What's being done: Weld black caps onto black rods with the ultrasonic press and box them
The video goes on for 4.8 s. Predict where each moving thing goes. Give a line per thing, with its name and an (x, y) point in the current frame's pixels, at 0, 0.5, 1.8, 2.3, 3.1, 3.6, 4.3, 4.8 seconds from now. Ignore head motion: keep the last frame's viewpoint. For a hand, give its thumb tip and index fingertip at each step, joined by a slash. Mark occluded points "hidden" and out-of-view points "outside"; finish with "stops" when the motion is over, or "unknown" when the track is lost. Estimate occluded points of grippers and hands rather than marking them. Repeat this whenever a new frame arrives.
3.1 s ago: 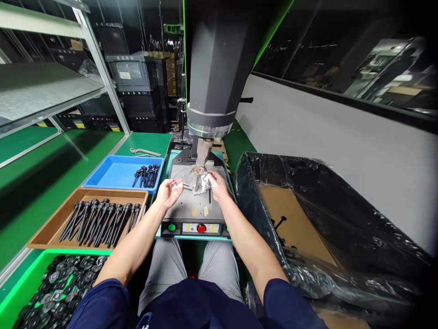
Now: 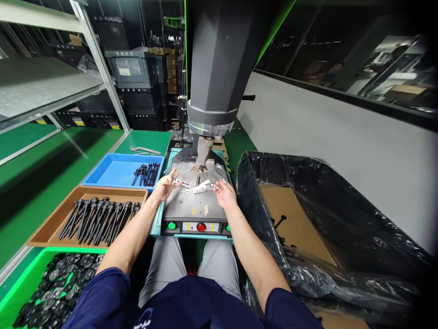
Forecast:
left hand: (172, 183)/(167, 183) (170, 181)/(167, 182) (164, 191)/(162, 190) (171, 224)/(162, 213) (168, 221)/(162, 212) (189, 193)/(184, 193) (176, 183)/(173, 185) (182, 183)/(179, 179)
right hand: (219, 180)/(221, 180) (217, 179)/(219, 180) (225, 198)/(220, 201) (231, 228)/(239, 222) (232, 228)/(239, 222) unknown

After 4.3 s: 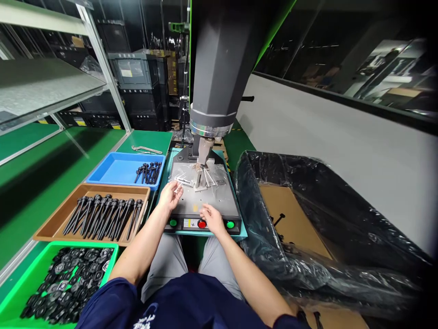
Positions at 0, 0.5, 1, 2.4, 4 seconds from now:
black rod with cap: hidden (202, 174) (202, 173) (211, 219) hidden
left hand: (178, 180)/(175, 183) (184, 180)/(180, 176) (187, 178)/(181, 171) (195, 222)/(193, 213) (98, 214)/(98, 209)
right hand: (202, 209)/(201, 205) (204, 173)/(207, 167) (202, 165)/(203, 163) (210, 224)/(210, 215) (191, 229)/(190, 220)

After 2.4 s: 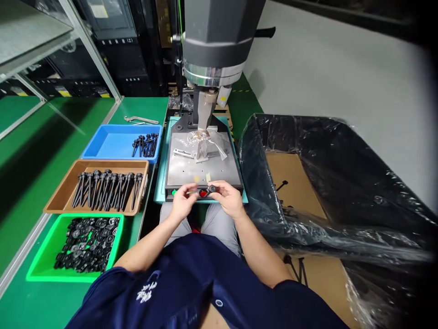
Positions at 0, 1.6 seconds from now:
left hand: (196, 192)/(193, 184) (99, 189)/(98, 185)
right hand: (211, 194)/(211, 185) (192, 199)/(191, 191)

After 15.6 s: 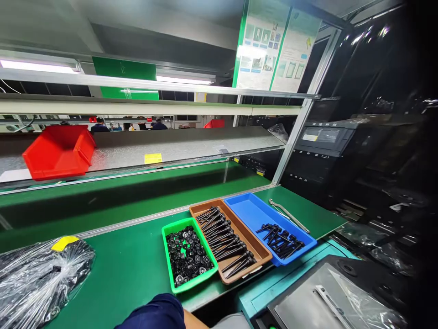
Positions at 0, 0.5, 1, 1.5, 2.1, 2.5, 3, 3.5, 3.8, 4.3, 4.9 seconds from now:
clear plastic film: (363, 303) (363, 303) (363, 303) (363, 303) (363, 303) (363, 303) outside outside outside outside outside

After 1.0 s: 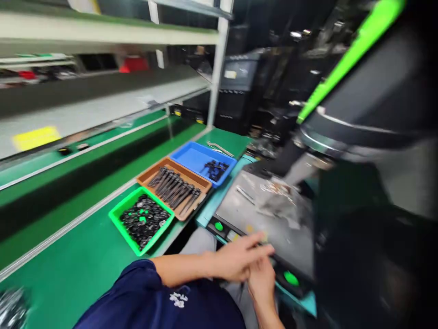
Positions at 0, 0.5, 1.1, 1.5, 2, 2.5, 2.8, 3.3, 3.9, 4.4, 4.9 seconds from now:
clear plastic film: (279, 198) (279, 198) (279, 198) (279, 198) (271, 200) (275, 196) (271, 193) (270, 199) (268, 196) (280, 199) (266, 196)
black rod with cap: hidden (271, 297) (264, 303) (258, 298) (253, 291) (255, 242) (264, 224) (254, 240) (252, 235) (252, 234) hidden
left hand: (252, 272)/(274, 250) (249, 212)/(246, 210) (249, 202)/(241, 199) (253, 199)/(246, 199) (245, 201)/(242, 202) (246, 196)/(243, 191) (254, 198)/(244, 176) (249, 202)/(245, 185) (230, 186)/(230, 180) (244, 199)/(240, 198) (243, 187)/(238, 186)
right hand: (251, 245)/(251, 243) (279, 266)/(277, 261) (271, 272)/(267, 266) (263, 266)/(260, 260) (258, 260)/(255, 255) (259, 220)/(257, 216) (270, 204)/(275, 195) (258, 214)/(256, 213) (254, 211)/(252, 211) (251, 220)/(251, 209) unknown

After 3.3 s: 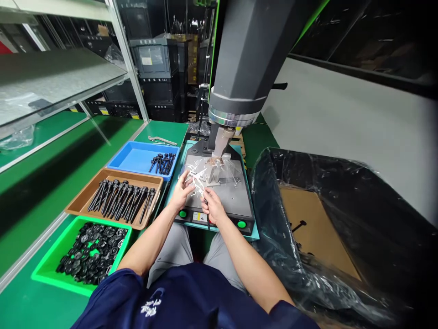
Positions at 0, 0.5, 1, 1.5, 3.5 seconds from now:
clear plastic film: (208, 175) (208, 172) (216, 171) (206, 173) (206, 167)
black rod with cap: (207, 213) (205, 211) (205, 209) hidden (215, 167)
left hand: (194, 184)/(188, 170) (176, 176)/(176, 171) (191, 183)/(188, 183) (186, 173)/(183, 173) (188, 168)/(185, 167)

